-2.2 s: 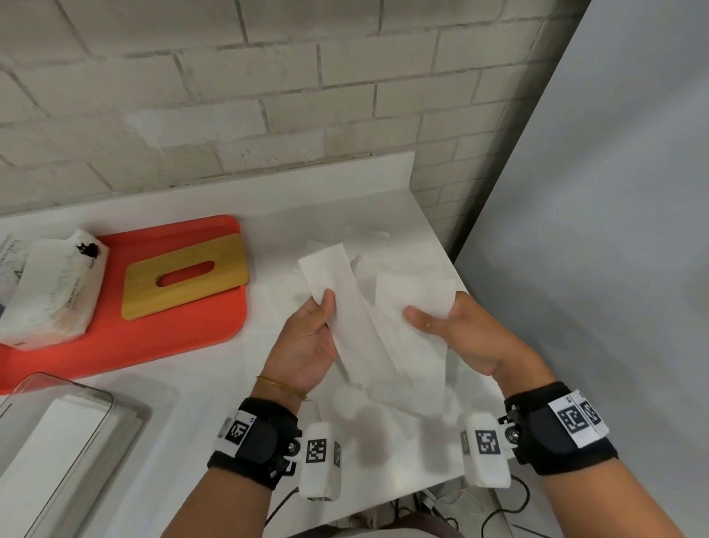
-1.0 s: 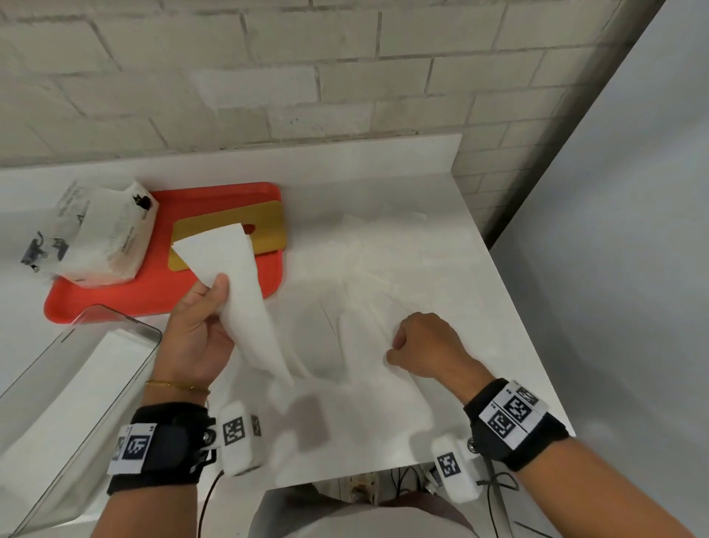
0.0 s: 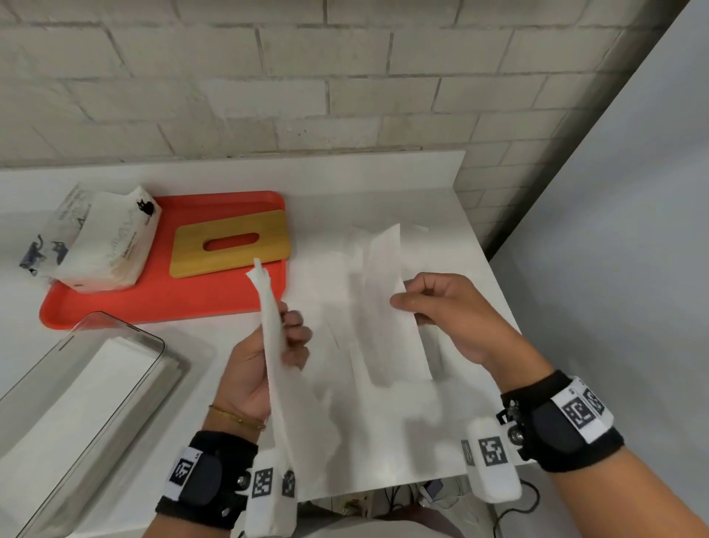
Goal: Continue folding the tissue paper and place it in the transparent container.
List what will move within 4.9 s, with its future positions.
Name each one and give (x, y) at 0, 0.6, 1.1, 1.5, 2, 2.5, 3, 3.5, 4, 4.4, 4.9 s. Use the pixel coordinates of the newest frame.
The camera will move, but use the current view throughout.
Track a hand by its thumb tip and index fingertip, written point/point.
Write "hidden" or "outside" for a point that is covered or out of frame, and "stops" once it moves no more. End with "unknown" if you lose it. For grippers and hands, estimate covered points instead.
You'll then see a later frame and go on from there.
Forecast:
stack of white folded tissues: (286, 377) (337, 332) (364, 343) (372, 350) (372, 326) (371, 331) (382, 312) (364, 274) (357, 302) (355, 306) (334, 292)
white tissue sheet: (388, 308) (371, 331) hidden hidden hidden hidden hidden hidden hidden hidden hidden
left hand: (290, 326)/(288, 312) (345, 292)/(349, 297) (333, 315)/(320, 288) (334, 335)/(336, 318) (338, 337)/(328, 315) (345, 345)/(340, 324) (358, 342)/(352, 321) (362, 293)/(367, 284) (366, 334)/(362, 305) (367, 329)/(357, 300) (356, 298)/(344, 273)
right hand: (392, 304)/(407, 309) (362, 325)/(380, 321) (381, 351)/(367, 330) (393, 337)/(391, 331) (395, 340)/(400, 322) (392, 344)/(395, 327) (399, 295)/(400, 282) (350, 292)/(346, 269) (342, 329)/(346, 294) (352, 323)/(350, 293) (356, 339)/(353, 303)

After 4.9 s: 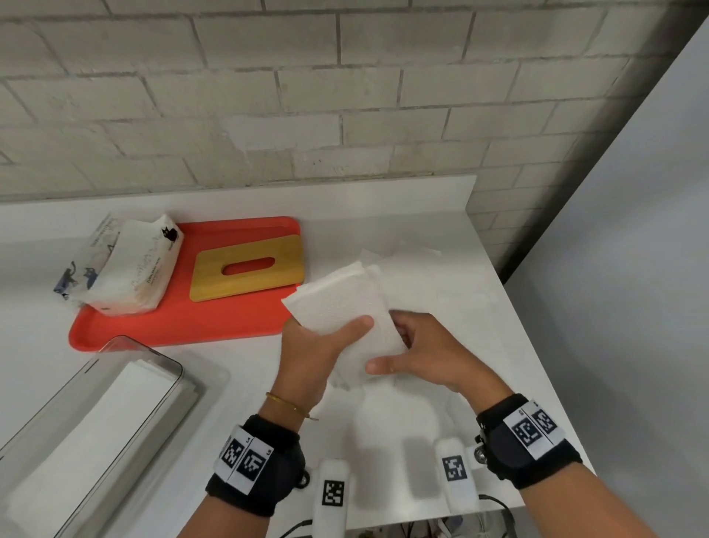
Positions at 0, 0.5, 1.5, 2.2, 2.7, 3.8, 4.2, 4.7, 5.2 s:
stack of white folded tissues: (346, 318) (362, 347) (365, 348) (370, 359) (367, 340) (318, 333) (311, 378) (335, 394) (340, 401)
left hand: (367, 325)/(356, 301) (340, 359)/(328, 344) (341, 354)/(327, 344) (346, 372)/(334, 361) (344, 350)/(333, 344) (290, 369)/(290, 341) (325, 347)/(331, 335) (351, 354)/(343, 362) (356, 369)/(346, 374)
right hand: (368, 366)/(365, 329) (387, 360)/(390, 339) (389, 359)/(392, 336) (393, 370)/(391, 348) (396, 344)/(398, 333) (372, 311)/(369, 285) (348, 339)/(339, 301) (356, 330)/(344, 313) (358, 320)/(359, 317)

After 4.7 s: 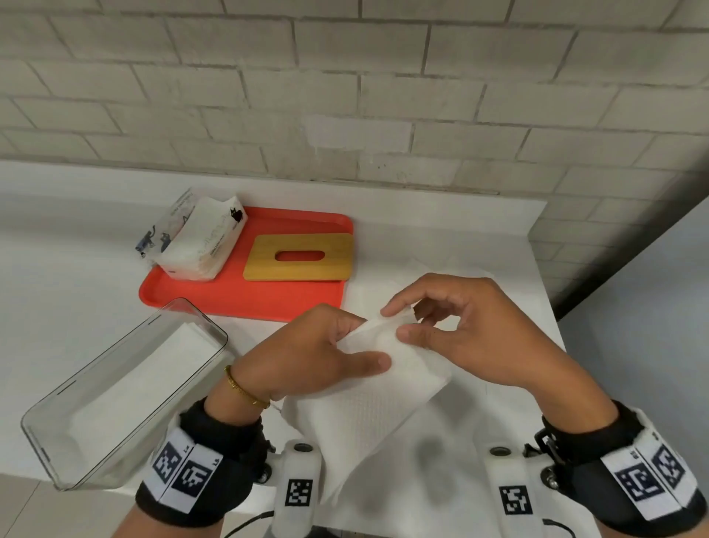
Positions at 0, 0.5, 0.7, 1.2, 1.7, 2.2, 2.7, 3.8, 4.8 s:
stack of white folded tissues: (366, 394) (370, 402) (372, 405) (373, 411) (326, 411) (237, 358) (124, 389) (153, 387) (188, 375)
left hand: (387, 359)/(378, 365) (390, 374)/(379, 377) (396, 369)/(367, 384) (383, 336)/(340, 375) (332, 331)/(318, 377) (219, 349)/(233, 349) (68, 434)/(55, 435) (81, 406)/(80, 392) (164, 393)/(174, 360)
right hand: (398, 336)/(389, 317) (401, 326)/(402, 324) (398, 323)/(402, 324) (391, 308)/(389, 288) (348, 373)/(345, 367) (240, 316)/(238, 310) (137, 341)/(176, 332) (170, 326)/(186, 322) (196, 337)/(195, 339)

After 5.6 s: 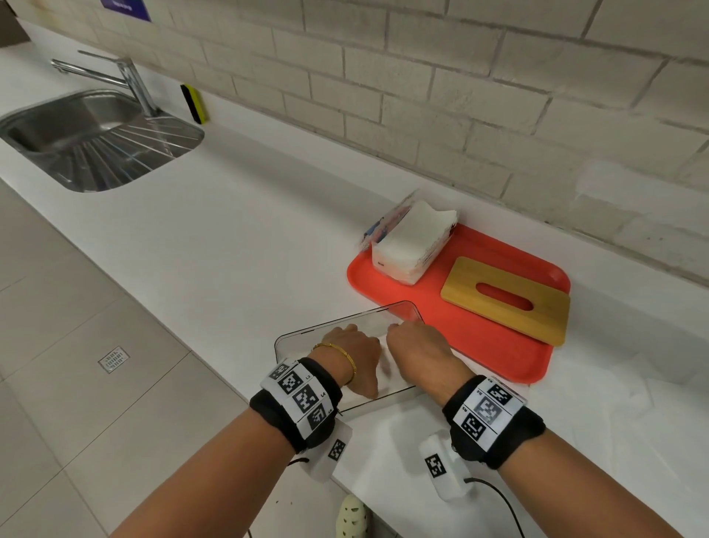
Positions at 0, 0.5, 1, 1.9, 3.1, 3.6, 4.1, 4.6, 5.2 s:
stack of white folded tissues: (385, 372) (374, 368) (364, 372) stops
stack of white folded tissues: hidden hidden hidden hidden (556, 458) (591, 472) (671, 520) (607, 476) (594, 464)
white tissue sheet: hidden hidden hidden hidden hidden hidden hidden outside (707, 435)
left hand: (372, 387)/(369, 355) (360, 385)/(349, 355) (346, 396)/(356, 370) (366, 434)/(388, 416) (565, 452)/(555, 446) (606, 449)/(581, 461) (655, 497)/(677, 503) (622, 468)/(615, 458) (609, 451)/(597, 452)
right hand: (414, 353)/(400, 336) (421, 349)/(401, 332) (404, 355)/(399, 359) (576, 415)/(576, 377) outside outside (688, 524)/(692, 505) outside outside

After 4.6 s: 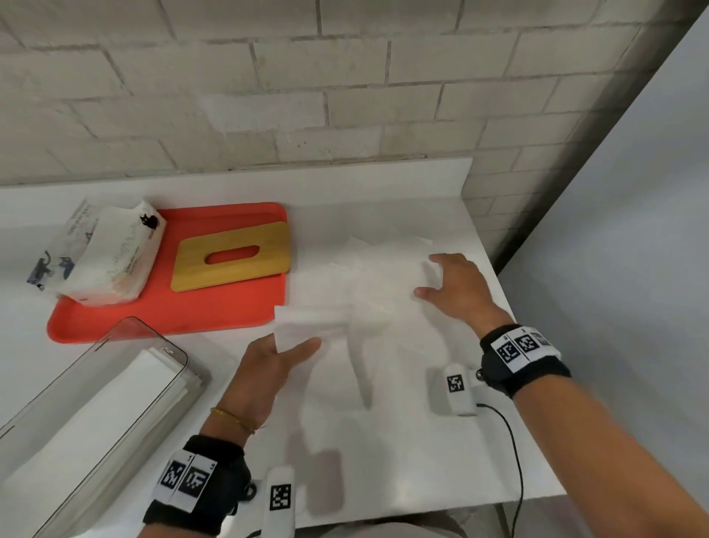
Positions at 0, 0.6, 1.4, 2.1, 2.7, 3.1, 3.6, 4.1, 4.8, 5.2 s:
stack of white folded tissues: (319, 355) (299, 355) (317, 340) (333, 335) (272, 325) (331, 313) (347, 324) (363, 341) (366, 339) (369, 350)
white tissue sheet: (404, 277) (400, 269) (450, 249) (365, 267) (373, 268) hidden hidden hidden hidden hidden
left hand: (320, 342)/(324, 336) (297, 339)/(305, 343) (314, 303)/(332, 304) (343, 313)/(350, 274) (274, 292)/(272, 259) (322, 277)/(325, 270) (324, 306)/(317, 292) (323, 364)/(320, 338) (337, 353)/(323, 334) (332, 372)/(328, 350)
right hand: (413, 292)/(433, 257) (421, 293)/(435, 276) (438, 213)/(441, 216) (367, 241)/(355, 236) (386, 232)/(377, 236) (338, 267)/(322, 267) (375, 340)/(380, 330) (393, 360)/(401, 324) (392, 353)/(400, 330) (389, 373)/(398, 337)

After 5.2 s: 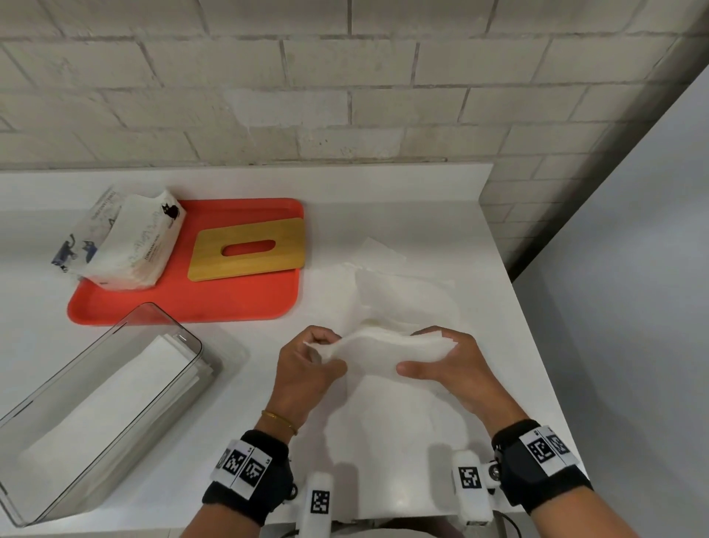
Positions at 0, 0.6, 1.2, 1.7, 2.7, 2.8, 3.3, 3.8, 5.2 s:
stack of white folded tissues: (380, 349) (380, 349) (380, 350) (381, 350) (365, 305) (353, 308) (355, 328) (351, 333) (338, 308)
left hand: (343, 369)/(339, 347) (341, 365)/(339, 343) (338, 366)/(337, 350) (341, 366)/(341, 350) (335, 307)/(338, 295) (349, 299)/(352, 289) (356, 315)/(360, 291) (353, 327)/(363, 301) (327, 299)/(343, 282)
right hand: (400, 373)/(410, 339) (400, 367)/(409, 345) (403, 369)/(413, 344) (402, 362)/(410, 343) (388, 328)/(386, 311) (376, 332)/(373, 313) (382, 290)/(388, 262) (362, 301)/(376, 260) (330, 315)/(337, 282)

